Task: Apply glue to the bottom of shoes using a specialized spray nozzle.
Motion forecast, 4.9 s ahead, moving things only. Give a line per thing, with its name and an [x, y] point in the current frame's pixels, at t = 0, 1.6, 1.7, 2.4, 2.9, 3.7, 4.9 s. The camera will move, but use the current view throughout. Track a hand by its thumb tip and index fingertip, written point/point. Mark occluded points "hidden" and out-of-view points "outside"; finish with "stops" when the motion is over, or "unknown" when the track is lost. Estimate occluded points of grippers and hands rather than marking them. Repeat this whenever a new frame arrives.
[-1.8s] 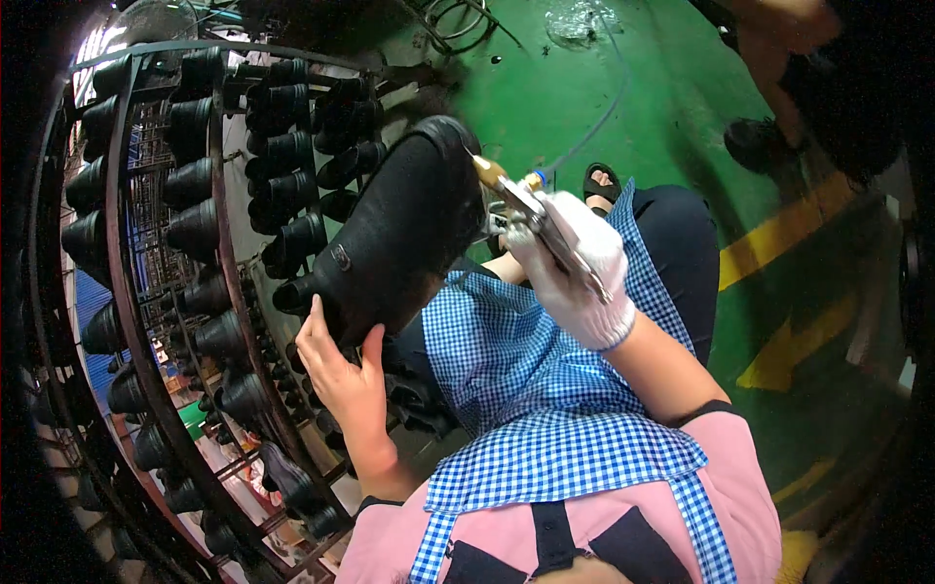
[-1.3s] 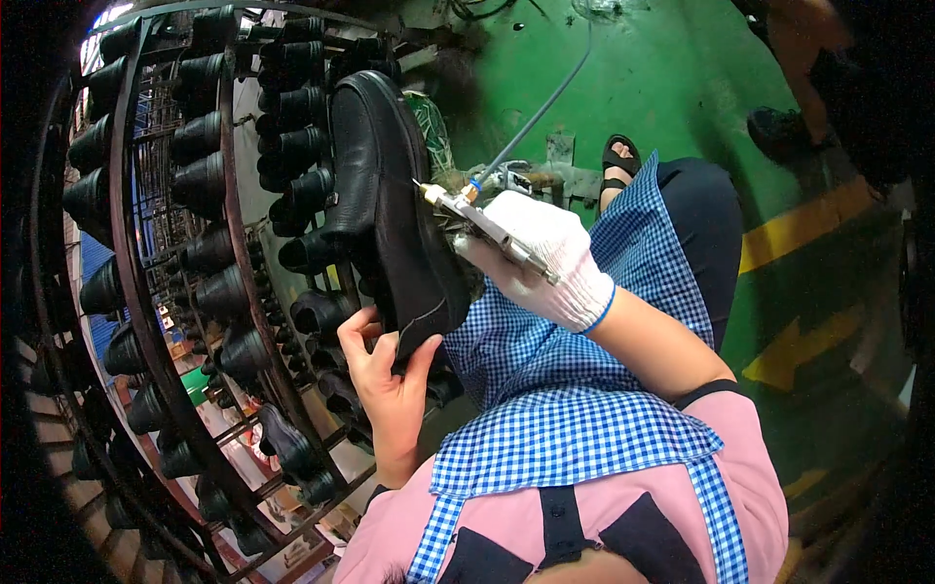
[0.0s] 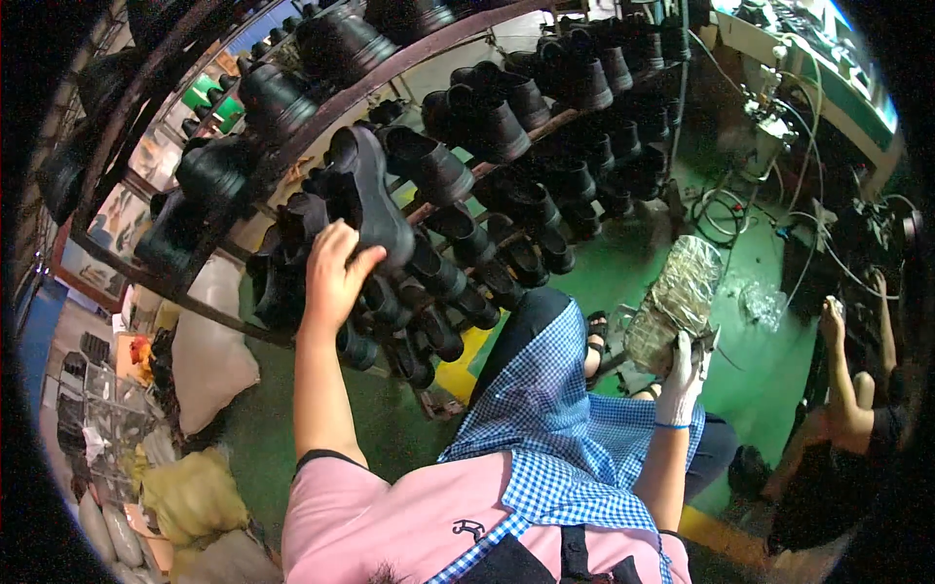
black leather loafer: [428, 165] [693, 292] [692, 292] [707, 307] [728, 320] [693, 303] [667, 318]
metal glue spray gun with hose: [701, 350] [687, 417] [682, 416] [680, 428] [709, 425] [723, 342] [711, 434]
tape-wrapped swivel shoe platform: [675, 304] [675, 304] [675, 304] [683, 311] [701, 310] hidden [676, 276]
left hand: [381, 262]/[359, 240] [616, 352]/[647, 357] [616, 351]/[648, 357] [641, 362]/[678, 365] [697, 361]/[733, 349] [741, 254]/[731, 219] [638, 236]/[671, 222]
right hand: [688, 336]/[704, 324] [674, 413]/[670, 405] [671, 415]/[668, 407] [663, 428]/[671, 428] [695, 421]/[701, 424] [715, 332]/[715, 337] [697, 437]/[707, 434]

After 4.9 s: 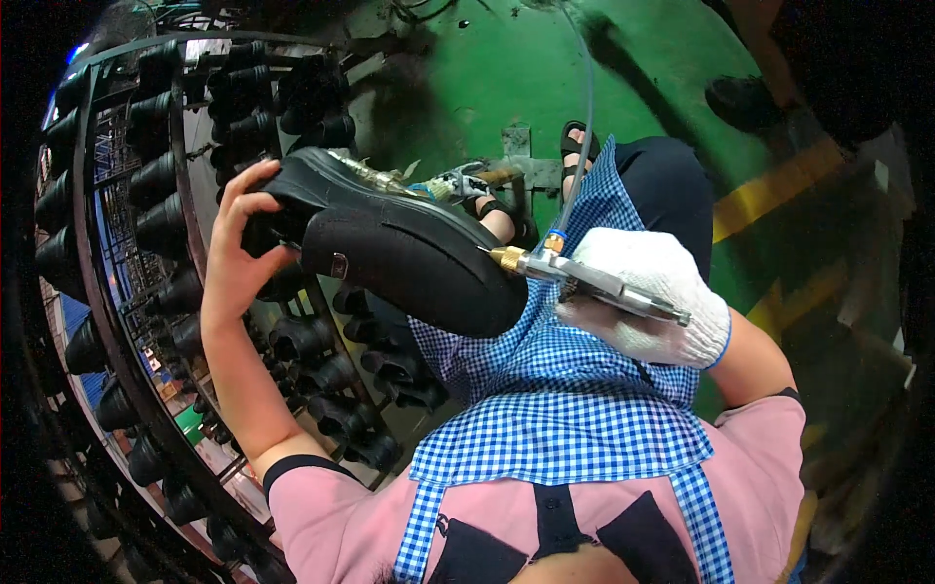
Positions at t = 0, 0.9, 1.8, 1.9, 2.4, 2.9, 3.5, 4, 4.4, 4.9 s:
black leather loafer: [394, 245] [397, 212] [336, 215] [337, 222] [339, 213] [336, 210] [344, 217] [338, 270] [327, 298] [310, 323]
metal glue spray gun with hose: [584, 279] [609, 240] [461, 259] [464, 288] [498, 212] [498, 216] [502, 196] [475, 215] [471, 220] [463, 220]
tape-wrapped swivel shoe platform: [373, 174] hidden [413, 189] [409, 203] stops
left hand: [289, 254]/[274, 213] [317, 253]/[293, 239] [397, 326]/[374, 326] [396, 326]/[373, 326] [390, 330]/[369, 329] [387, 344]/[360, 341] [406, 343]/[374, 340] [389, 390]/[352, 377] [395, 411]/[368, 406] [395, 413]/[376, 408]
right hand: [563, 311]/[575, 290] [578, 267]/[590, 250] [444, 281]/[455, 269] [457, 310]/[467, 300] [479, 233]/[476, 195] [478, 241]/[479, 217] [481, 214]/[477, 181] [446, 245]/[443, 183] [441, 258]/[442, 187] [434, 264]/[439, 195]

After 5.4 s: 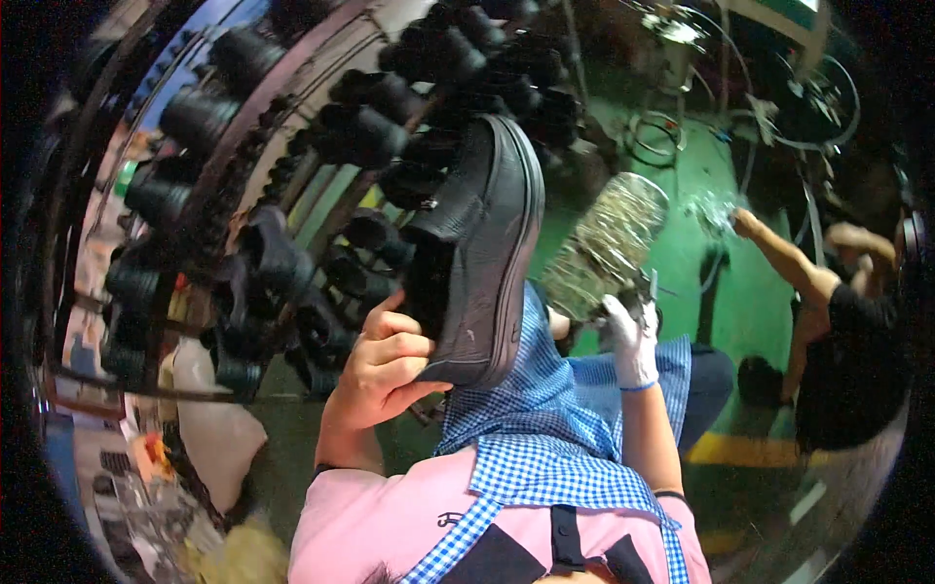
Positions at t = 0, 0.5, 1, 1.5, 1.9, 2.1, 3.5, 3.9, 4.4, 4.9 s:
black leather loafer: [470, 251] [302, 197] stops
black leather loafer: [358, 134] [358, 134] [368, 121] [495, 208] [630, 231] [640, 236] [630, 235] [634, 234] [651, 247] [690, 256]
metal glue spray gun with hose: [643, 299] [646, 298] [651, 301] [637, 295] [638, 297] [643, 302] [662, 292] [652, 326] [654, 375] [692, 331]
tape-wrapped swivel shoe platform: [603, 245] [603, 245] [603, 245] [603, 245] [603, 245] [603, 245] [603, 245] [613, 254] [621, 260] [652, 240]
left hand: [448, 389]/[426, 372] [316, 206]/[295, 200] [381, 145]/[349, 124] [456, 282]/[446, 237] [558, 325]/[561, 306] [567, 324]/[592, 301] [553, 313]/[591, 312] [558, 314]/[595, 315] [595, 318]/[636, 304] [679, 258]/[688, 224]
right hand: [606, 297]/[619, 283] [619, 297]/[623, 287] [614, 304]/[621, 287] [606, 295]/[633, 262] [610, 298]/[635, 267] [623, 292]/[628, 280] [646, 291]/[648, 286] [636, 326]/[641, 325] [637, 377]/[648, 376] [679, 329]/[684, 323]

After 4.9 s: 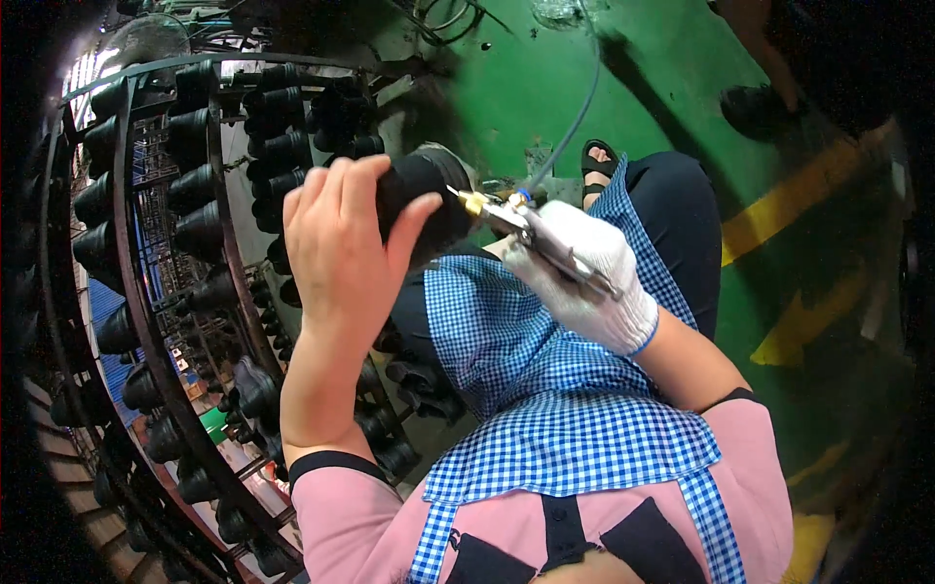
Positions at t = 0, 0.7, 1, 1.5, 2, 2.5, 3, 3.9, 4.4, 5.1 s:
black leather loafer: [409, 204] [365, 243] [362, 243] [380, 261] [395, 265] [415, 239] [397, 187] [384, 207] [394, 209] [381, 214]
metal glue spray gun with hose: [533, 238] [463, 265] [471, 278] [506, 291] [570, 317] [603, 283] [539, 236] [537, 132] [537, 130] [504, 180]
tape-wrapped swivel shoe platform: [446, 158] [411, 176] [427, 180] [412, 192] [418, 200] [410, 187] hidden hidden hidden hidden
left hand: [424, 200]/[382, 170] [304, 170]/[274, 149] [351, 334]/[301, 274] [376, 342]/[324, 280] [385, 314]/[381, 262] [414, 273]/[386, 216] [392, 200]/[350, 174] [336, 262]/[335, 207] [338, 254]/[347, 211] [335, 258]/[334, 200]
right hand: [506, 261]/[517, 239] [441, 278]/[453, 265] [450, 297]/[461, 283] [484, 315]/[496, 295] [548, 339]/[563, 326] [576, 308]/[588, 292] [517, 247]/[524, 230] [508, 143]/[502, 130] [503, 143]/[491, 131] [470, 206]/[472, 185]

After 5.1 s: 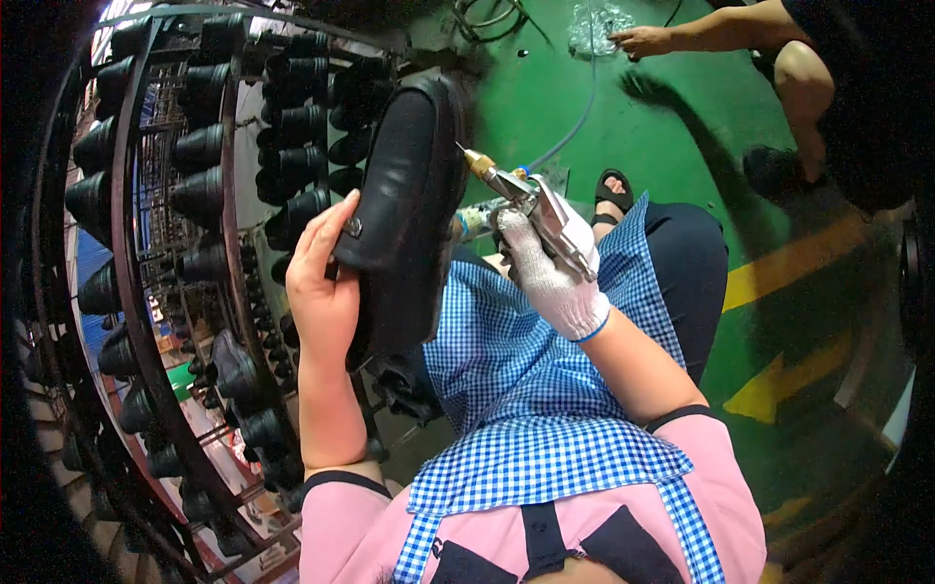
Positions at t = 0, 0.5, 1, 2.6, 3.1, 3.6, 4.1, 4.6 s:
black leather loafer: [402, 219] [397, 224] [392, 219] [414, 243] [415, 240] [405, 249] [265, 368] [227, 297]
metal glue spray gun with hose: [538, 209] [497, 294] [502, 239] [556, 178] [603, 196] [556, 205] [505, 229] [504, 235]
left hand: [345, 256]/[355, 195] [348, 247]/[345, 188] [378, 306]/[331, 265] [400, 324]/[397, 291] [404, 320]/[400, 290] [396, 329]/[396, 313] [241, 388]/[258, 351] [197, 290]/[213, 283]
right hand: [498, 230]/[503, 207] [465, 309]/[475, 293] [487, 258]/[500, 242] [524, 212]/[524, 155] [550, 209]/[552, 155] [554, 216]/[522, 208] [468, 256]/[484, 182] [459, 272]/[489, 193]

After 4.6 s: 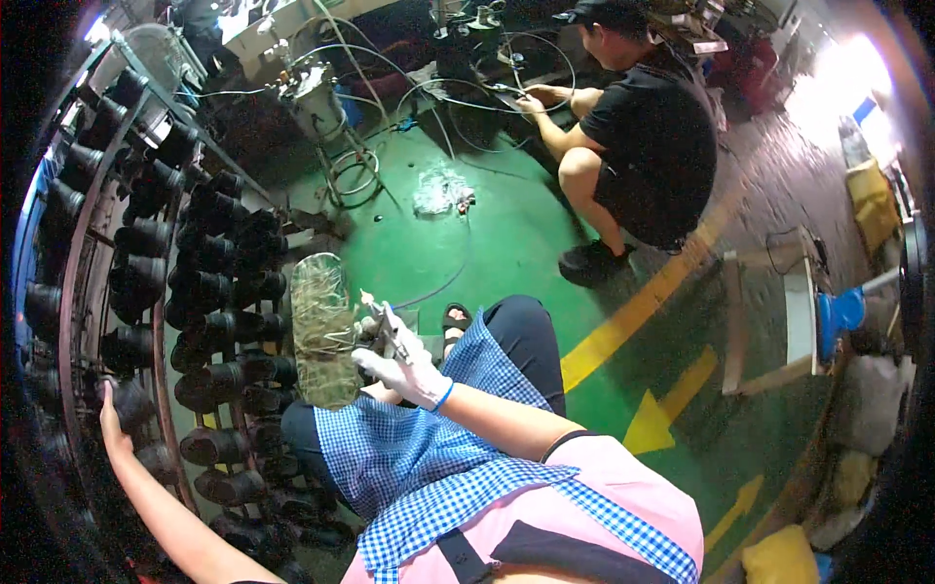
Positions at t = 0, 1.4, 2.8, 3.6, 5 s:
black leather loafer: hidden [137, 339] [330, 317] hidden [321, 299]
metal glue spray gun with hose: [386, 327] [368, 339] [405, 367] hidden [375, 191]
left hand: [106, 384]/[118, 387] [134, 329]/[117, 321] [409, 407]/[388, 365] [350, 310]/[326, 283] [395, 216]/[375, 178]
right hand: [357, 357]/[373, 300] [350, 366]/[361, 311] [394, 389]/[398, 350] [809, 378]/[816, 391] [763, 412]/[757, 414]

